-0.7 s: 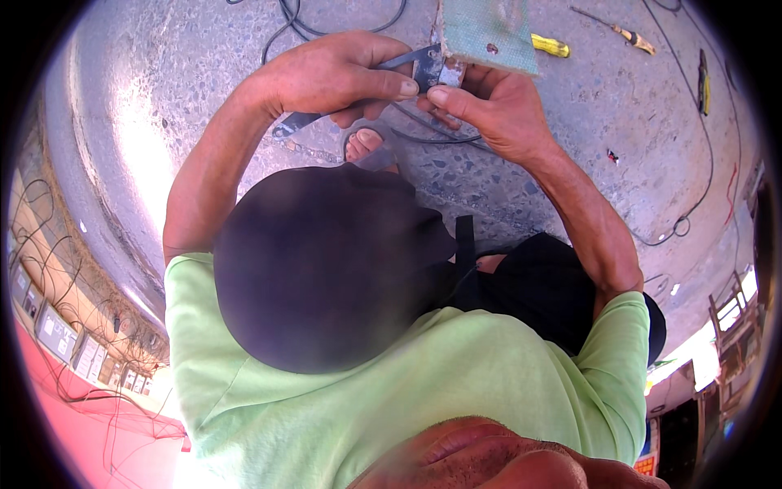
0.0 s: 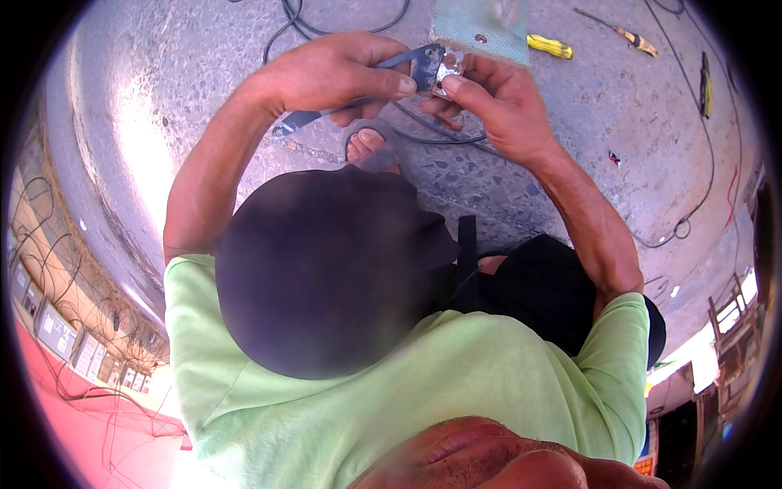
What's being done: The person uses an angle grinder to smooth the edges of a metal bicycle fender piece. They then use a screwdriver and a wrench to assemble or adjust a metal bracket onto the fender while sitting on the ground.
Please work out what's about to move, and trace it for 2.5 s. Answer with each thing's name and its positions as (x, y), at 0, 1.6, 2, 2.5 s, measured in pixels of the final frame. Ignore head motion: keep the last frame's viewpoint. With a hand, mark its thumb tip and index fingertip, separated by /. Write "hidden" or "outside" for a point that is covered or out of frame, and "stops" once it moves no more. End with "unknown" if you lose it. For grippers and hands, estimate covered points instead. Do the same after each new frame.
left hand: (413, 86)/(396, 95) (414, 75)/(411, 82) (414, 75)/(406, 81) (413, 80)/(400, 90)

